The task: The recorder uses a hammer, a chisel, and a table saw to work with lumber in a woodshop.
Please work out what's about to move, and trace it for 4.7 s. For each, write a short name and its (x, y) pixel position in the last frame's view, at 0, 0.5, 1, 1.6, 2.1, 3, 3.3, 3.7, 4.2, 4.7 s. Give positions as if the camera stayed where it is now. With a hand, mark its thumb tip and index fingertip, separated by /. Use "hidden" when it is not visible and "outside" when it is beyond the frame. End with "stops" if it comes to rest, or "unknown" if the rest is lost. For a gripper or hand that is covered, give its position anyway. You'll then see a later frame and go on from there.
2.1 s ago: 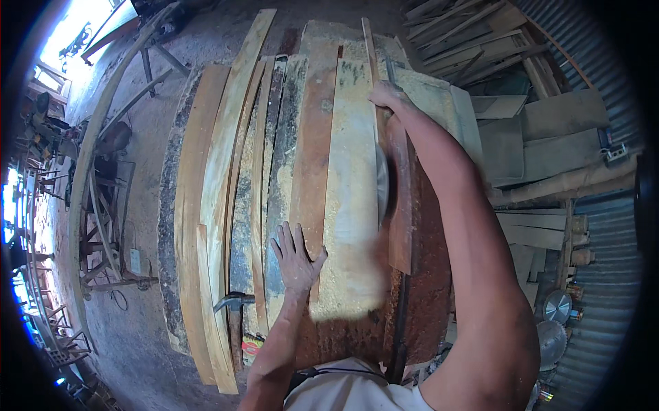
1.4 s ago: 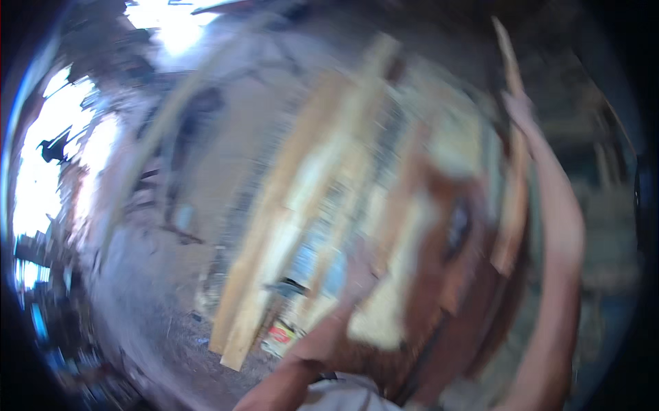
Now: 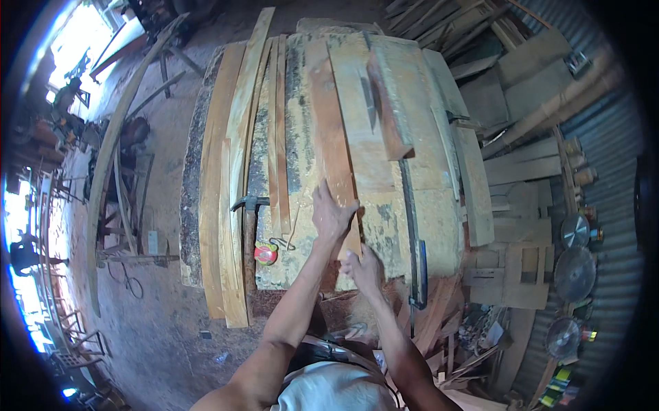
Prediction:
wide reddish-brown wooden board: (334, 149) (366, 262) (380, 270) (379, 258) (380, 242) (377, 208) (376, 198) (380, 189) (378, 177) (375, 167)
left hand: (353, 201)/(322, 181) (365, 273)/(363, 273) (382, 249)/(361, 230) (377, 235)/(363, 217) (370, 210)/(360, 193) (377, 316)/(379, 282) (372, 302)/(380, 266) (379, 293)/(382, 252) (382, 284)/(380, 241) (380, 272)/(378, 227)
right hand: (350, 253)/(353, 245) (386, 359)/(388, 349) (393, 367)/(388, 363) (393, 357)/(389, 354) (395, 340)/(390, 342) (394, 296)/(388, 300) (395, 282)/(386, 288) (389, 288)/(398, 271) (388, 275)/(393, 260) (390, 264)/(392, 247)

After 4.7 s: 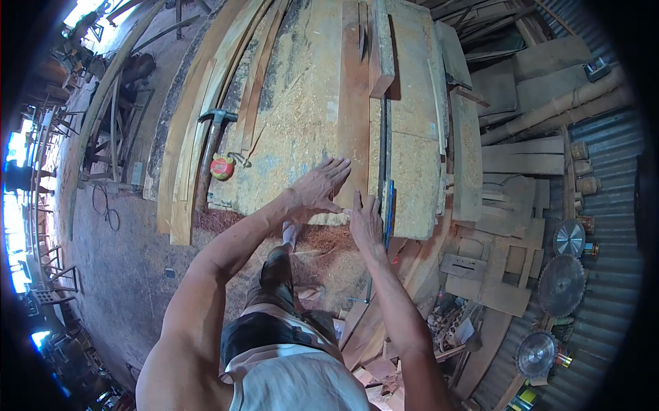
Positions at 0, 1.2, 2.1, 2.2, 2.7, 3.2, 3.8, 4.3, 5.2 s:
wide reddish-brown wooden board: (354, 101) (350, 47) (354, 32) (355, 31) (357, 8) outside outside (305, 170) (355, 226)
left hand: (342, 214)/(348, 164) (349, 140)/(345, 100) (350, 113)/(341, 88) (350, 110)/(342, 88) (362, 70)/(362, 78) (260, 56)/(270, 72) outside (309, 116)/(312, 116) (360, 188)/(340, 160)
right hand: (356, 211)/(361, 191) (362, 140)/(364, 121) (362, 116)/(365, 99) (362, 116)/(366, 99) (366, 88)/(378, 77) (306, 60)/(305, 30) unknown

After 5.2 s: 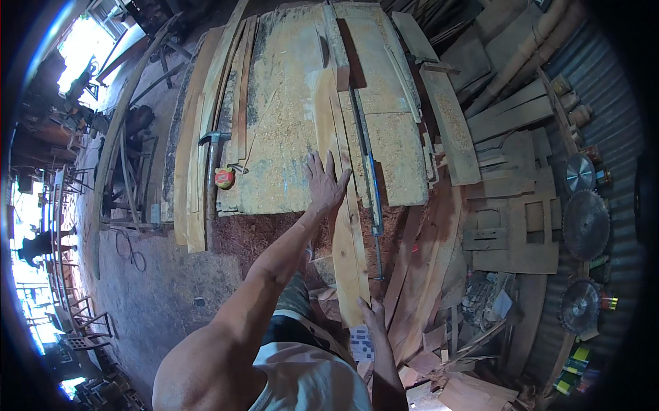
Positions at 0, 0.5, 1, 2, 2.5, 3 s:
wide reddish-brown wooden board: (341, 195) (338, 171) (333, 145) (313, 176) stops
narrow wood strip with a knot: hidden hidden hidden (312, 209) (266, 174) (260, 184)
left hand: (349, 172)/(326, 152) (347, 151)/(324, 133) (340, 127)/(320, 112) (300, 197)/(322, 203) (241, 172)/(276, 167) (236, 133)/(248, 143)
right hand: (359, 300)/(357, 298) (357, 281)/(356, 280) (353, 252)/(352, 252) (362, 308)/(367, 308) (337, 281)/(343, 288) (329, 293)/(335, 295)

